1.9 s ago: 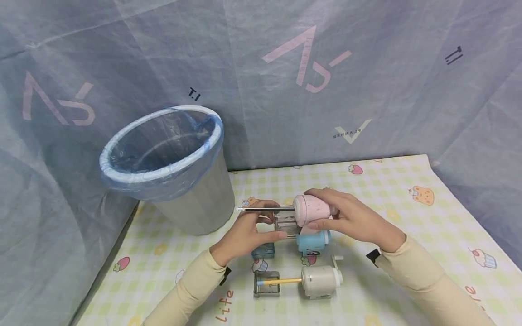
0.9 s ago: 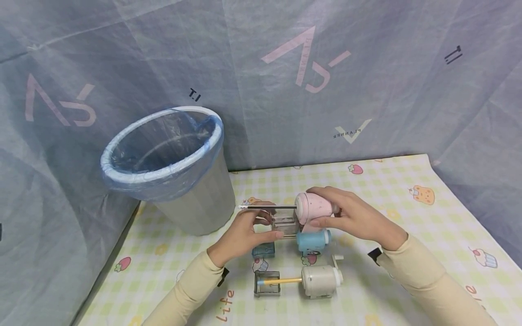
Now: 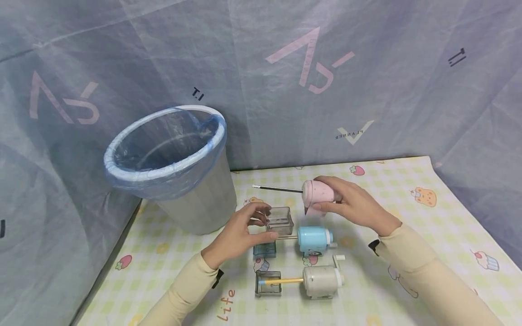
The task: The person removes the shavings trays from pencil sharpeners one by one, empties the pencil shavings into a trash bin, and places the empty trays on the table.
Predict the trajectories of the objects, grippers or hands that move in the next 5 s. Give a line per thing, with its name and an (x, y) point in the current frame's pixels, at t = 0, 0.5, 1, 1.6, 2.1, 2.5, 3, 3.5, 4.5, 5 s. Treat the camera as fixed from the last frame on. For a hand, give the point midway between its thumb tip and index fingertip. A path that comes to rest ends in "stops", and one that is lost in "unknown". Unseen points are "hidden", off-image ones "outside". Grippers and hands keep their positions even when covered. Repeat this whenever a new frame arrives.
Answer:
pink pencil sharpener with black pencil: (318, 195) (315, 199) (314, 202) (309, 206) stops
clear grey shavings tray: (279, 221) (276, 220) (274, 218) (274, 217) (275, 217) (274, 218) (273, 216) (267, 213) (261, 216) (258, 215)
left hand: (275, 222) (272, 221) (269, 218) (269, 217) (270, 217) (270, 218) (268, 217) (262, 215) (253, 215) (251, 214)
right hand: (315, 194) (313, 199) (311, 201) (306, 206) stops

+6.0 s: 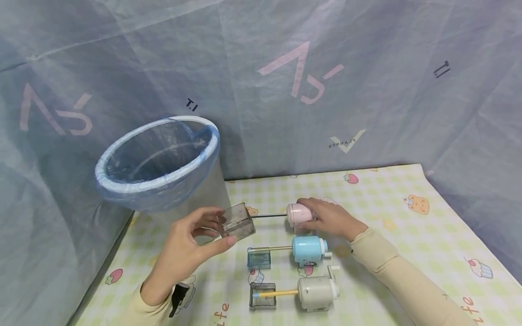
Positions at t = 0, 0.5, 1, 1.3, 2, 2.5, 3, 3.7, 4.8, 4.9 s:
clear grey shavings tray: (237, 223) (224, 221) (206, 220) (191, 214) (158, 204) (127, 196) (121, 190) (121, 182) (126, 160) (125, 159)
left hand: (229, 224) (216, 224) (198, 222) (181, 217) (144, 210) (113, 203) (107, 200) (109, 190) (113, 168) (112, 166)

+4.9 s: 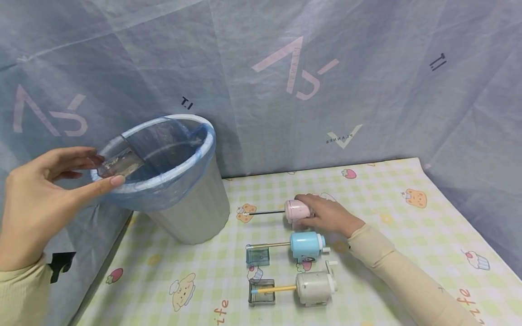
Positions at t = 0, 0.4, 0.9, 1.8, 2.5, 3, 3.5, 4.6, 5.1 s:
clear grey shavings tray: (120, 159) (116, 159) (114, 152) (120, 136) (122, 138) (123, 140) (124, 141) (136, 149) (142, 152)
left hand: (107, 166) (102, 165) (103, 159) (110, 142) (111, 142) (116, 143) (115, 143) (127, 146) (132, 144)

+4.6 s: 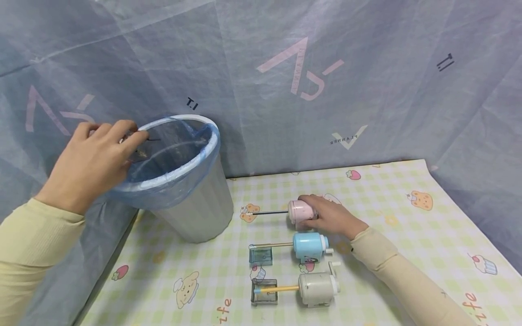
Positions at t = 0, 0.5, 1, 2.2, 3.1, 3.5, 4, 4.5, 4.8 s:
left hand: (133, 145) (139, 144) (141, 149) (140, 148) (123, 144) (127, 143) (130, 152) (132, 154) (132, 157)

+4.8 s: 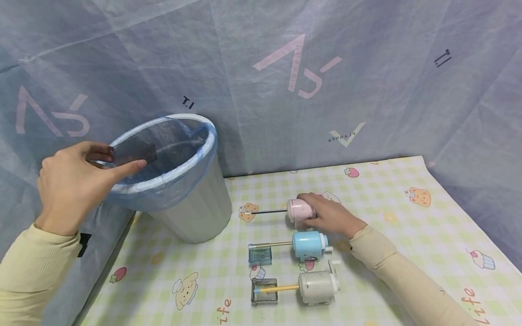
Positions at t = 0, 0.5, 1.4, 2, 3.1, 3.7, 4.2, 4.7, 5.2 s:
clear grey shavings tray: (133, 154) (134, 155) (138, 155) (163, 171) (204, 194) (221, 210) (230, 222) (236, 231) (240, 234)
left hand: (128, 157) (127, 160) (130, 161) (153, 178) (199, 204) (214, 219) (225, 232) (230, 239) (234, 242)

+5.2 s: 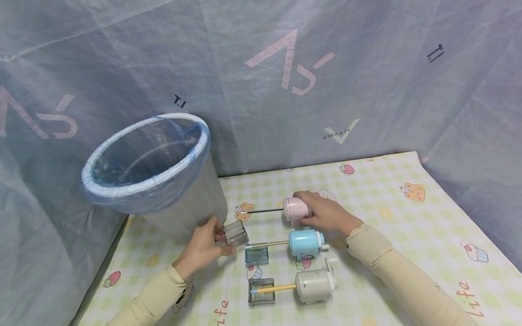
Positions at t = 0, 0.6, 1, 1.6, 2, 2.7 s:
clear grey shavings tray: (236, 235) (242, 230) (250, 227) (256, 223) stops
left hand: (230, 242) (239, 236) (246, 232) (253, 225) stops

